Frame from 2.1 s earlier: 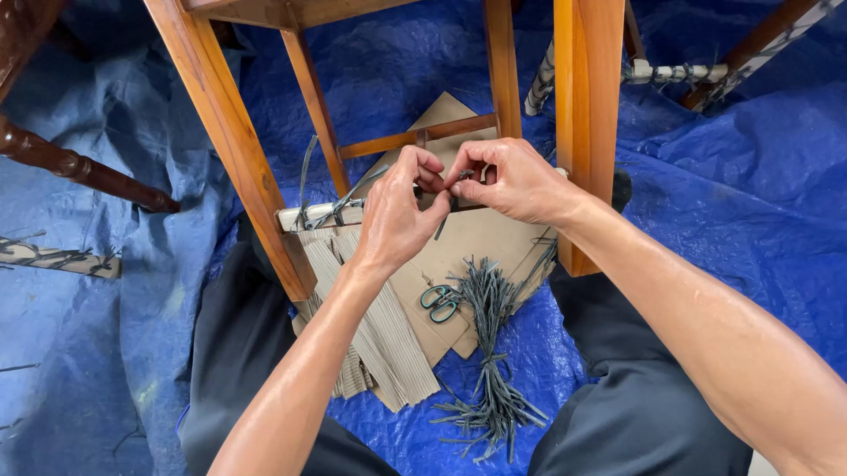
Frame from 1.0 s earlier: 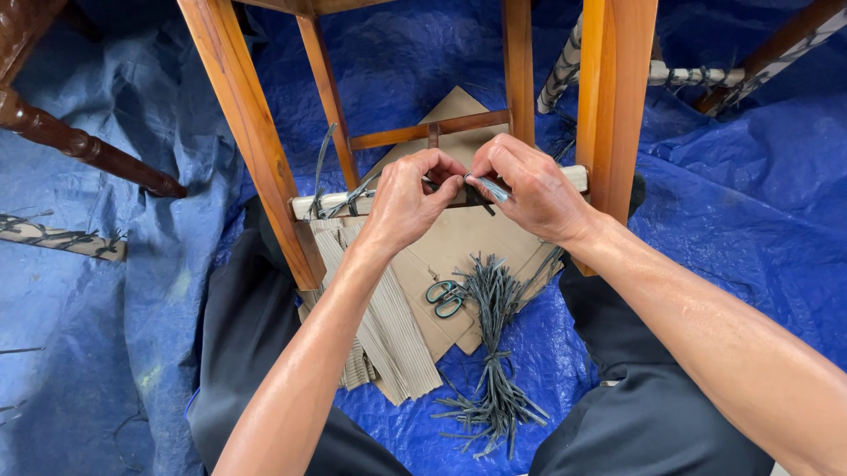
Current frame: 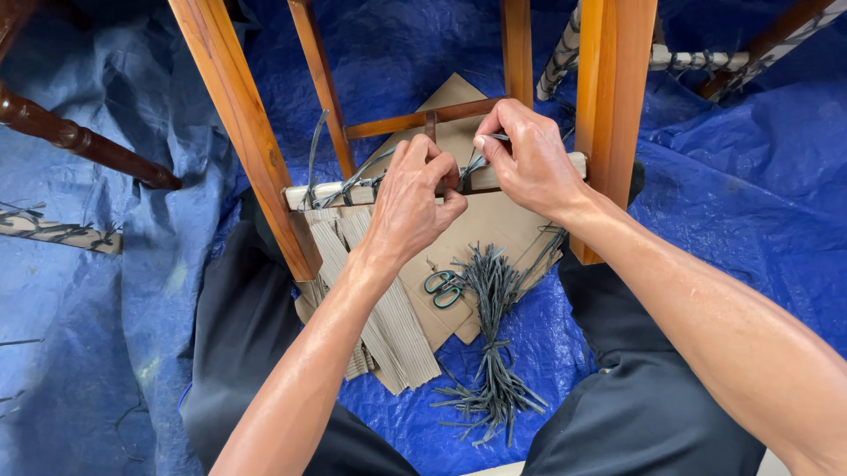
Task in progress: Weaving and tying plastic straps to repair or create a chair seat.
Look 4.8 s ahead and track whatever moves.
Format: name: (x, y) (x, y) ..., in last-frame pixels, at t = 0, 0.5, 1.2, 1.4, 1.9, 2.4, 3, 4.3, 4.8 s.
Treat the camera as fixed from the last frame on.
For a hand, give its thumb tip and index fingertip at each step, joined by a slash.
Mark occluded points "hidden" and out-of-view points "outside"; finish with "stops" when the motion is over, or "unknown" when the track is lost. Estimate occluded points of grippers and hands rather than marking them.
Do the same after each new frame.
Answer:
bundle of gray plastic straps: (491, 338) (491, 338) (491, 319) (491, 320) (439, 300) (429, 320) (464, 344) (451, 335) (465, 302)
left hand: (452, 198)/(446, 187) (453, 197)/(446, 186) (420, 189)/(422, 174) (428, 192)/(433, 177) (412, 231)/(419, 228) (413, 271)/(411, 261) (457, 384)/(429, 354) unknown
right hand: (479, 137)/(487, 137) (482, 127)/(491, 125) (478, 317)/(506, 304) (478, 324)/(510, 314) (426, 314)/(433, 311) (416, 336)/(430, 324) (444, 350)/(444, 348) (435, 341)/(436, 345) (456, 298)/(458, 303)

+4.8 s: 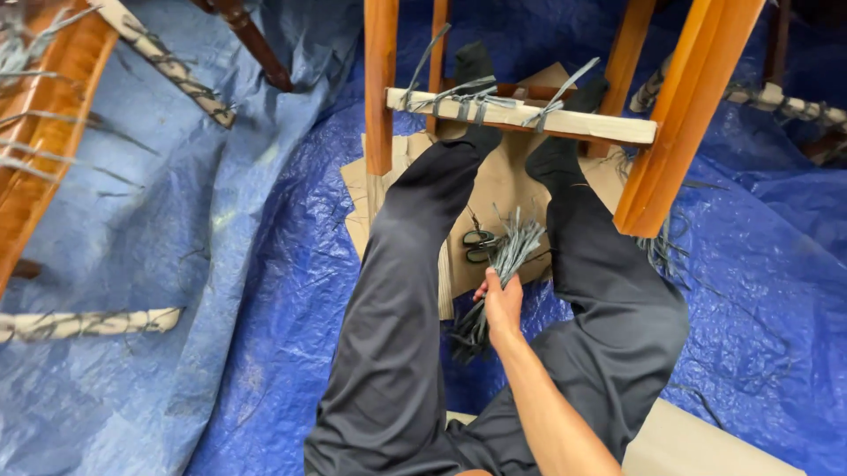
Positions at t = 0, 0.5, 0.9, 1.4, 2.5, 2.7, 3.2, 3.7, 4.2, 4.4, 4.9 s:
bundle of gray plastic straps: (498, 275) (518, 262) (500, 260) (482, 268) (481, 256) (482, 259) (487, 267) (484, 307) stops
gray plastic strap: hidden hidden hidden hidden hidden hidden (455, 219) (457, 204) (537, 222) (528, 222) (585, 99)
left hand: outside/(544, 474) (670, 438)/(654, 429) (508, 324)/(501, 326) (610, 247)/(602, 264) (476, 229)/(465, 231) (473, 230)/(469, 231) (455, 209)/(462, 215) (450, 168)/(457, 178) (531, 148)/(537, 142) (579, 106)/(582, 98) (597, 96)/(582, 97)
right hand: (489, 273)/(489, 279) (511, 252)/(512, 256) (489, 256)/(494, 260) (471, 275)/(478, 274) (470, 268)/(481, 261) (471, 267)/(482, 262) (477, 270)/(486, 269) (499, 276)/(529, 261) (538, 222)/(521, 222) (563, 165)/(551, 167) (561, 154)/(544, 160)

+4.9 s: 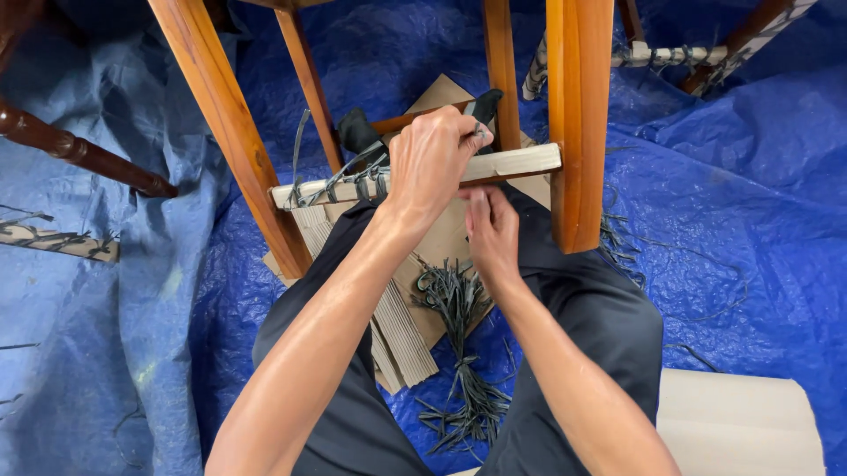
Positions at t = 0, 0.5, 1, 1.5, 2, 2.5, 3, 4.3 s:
gray plastic strap: (478, 135) (470, 173) (490, 131) (469, 168) (474, 175) (476, 172) (475, 170) (469, 197)
left hand: (488, 136)/(474, 138) (470, 201)/(471, 188) (483, 190)/(478, 169) (480, 163)/(458, 174) (482, 157)/(460, 166) (484, 137)/(468, 154) (481, 125)/(474, 141) (467, 203)/(466, 197)
right hand: (476, 192)/(462, 201) (491, 156)/(484, 179) (514, 143)/(515, 130) (460, 174)/(471, 143) (471, 186)/(479, 179) (474, 171)/(472, 154) (482, 200)/(478, 203) (476, 181)/(475, 172)

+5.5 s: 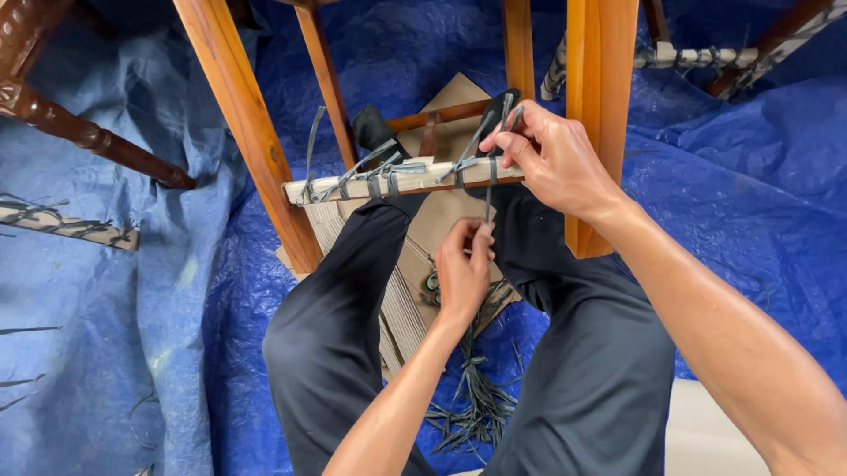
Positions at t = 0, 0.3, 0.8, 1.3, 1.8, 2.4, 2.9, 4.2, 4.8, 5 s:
gray plastic strap: (492, 172) (488, 177) (483, 155) (480, 163) (478, 165) (489, 158) (483, 155) stops
left hand: (485, 222)/(486, 224) (476, 209)/(471, 206) (484, 147)/(473, 139) (473, 178)/(470, 168) (474, 172)/(463, 140) (475, 153)/(483, 142) (476, 181)/(469, 178) (475, 150)/(464, 145) (484, 149)/(475, 145) (481, 151)/(472, 145)
right hand: (500, 131)/(506, 139) (485, 150)/(482, 148) (481, 164)/(484, 159) (479, 154)/(482, 159) (478, 156)/(481, 159) (494, 153)/(492, 147) (493, 124)/(501, 121) (487, 183)/(486, 173) (489, 178)/(489, 170) (500, 165)/(499, 157)

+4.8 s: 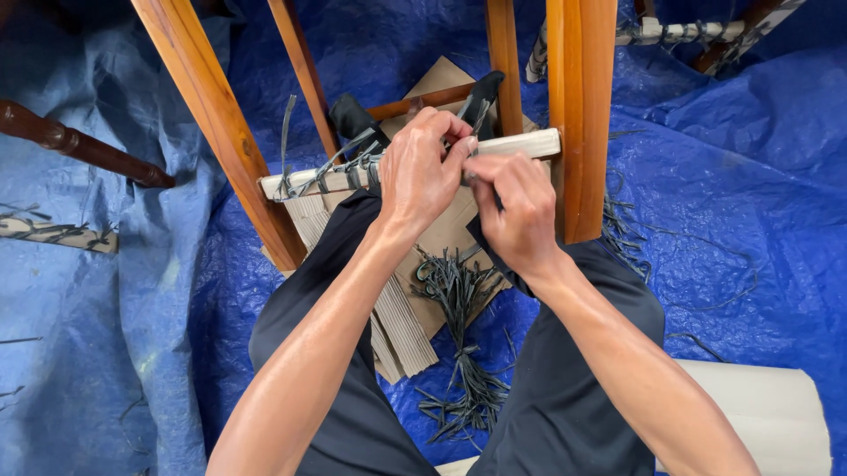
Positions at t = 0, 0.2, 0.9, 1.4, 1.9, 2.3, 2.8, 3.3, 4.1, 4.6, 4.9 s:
left hand: (473, 143)/(463, 140) (469, 145)/(461, 139) (447, 167)/(446, 157) (451, 181)/(448, 179) (454, 161)/(439, 162) (467, 121)/(452, 126) (454, 163)/(446, 159) (455, 164)/(449, 129) (461, 149)/(443, 116) (459, 151)/(463, 119) (453, 155)/(453, 127)
right hand: (478, 173)/(478, 165) (490, 159)/(488, 151) (465, 136)/(478, 133) (463, 127)/(476, 130) (458, 137)/(466, 137) (466, 146)/(455, 139) (461, 140)/(471, 145) (462, 145)/(465, 150) (471, 146)/(474, 136) (472, 133)/(463, 123) (469, 121)/(461, 116)

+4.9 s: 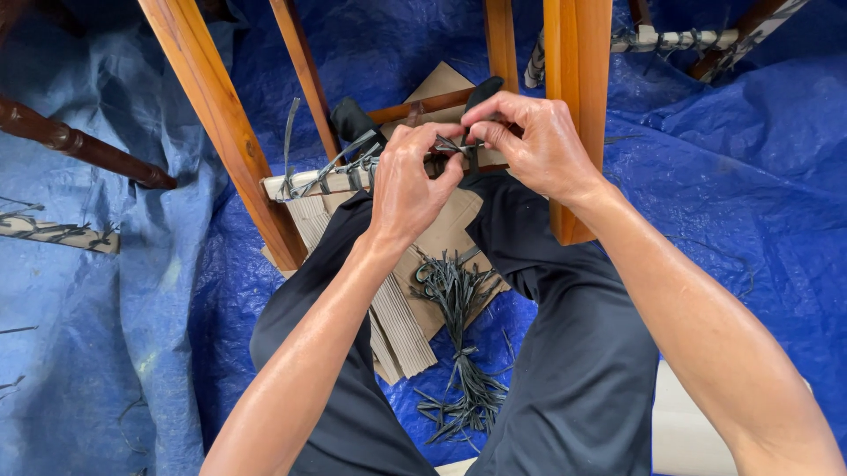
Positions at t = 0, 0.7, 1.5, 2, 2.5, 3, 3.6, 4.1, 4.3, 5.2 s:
bundle of gray plastic straps: (461, 344) (461, 344) (448, 337) (440, 319) (432, 312) (431, 315) (419, 319) stops
left hand: (459, 160)/(460, 132) (467, 221)/(476, 195) (425, 322)/(414, 307) (418, 308)/(415, 307) (441, 320)/(424, 313) (423, 312)/(419, 308) (384, 278)/(382, 270) (404, 278)/(396, 271) (398, 271)/(398, 271) (400, 280)/(399, 270)
right hand: (475, 127)/(468, 121) (475, 110)/(480, 103) (436, 346)/(470, 329) (429, 324)/(440, 313) (424, 334)/(436, 321) (424, 330)/(433, 317) (420, 332)/(423, 316) stops

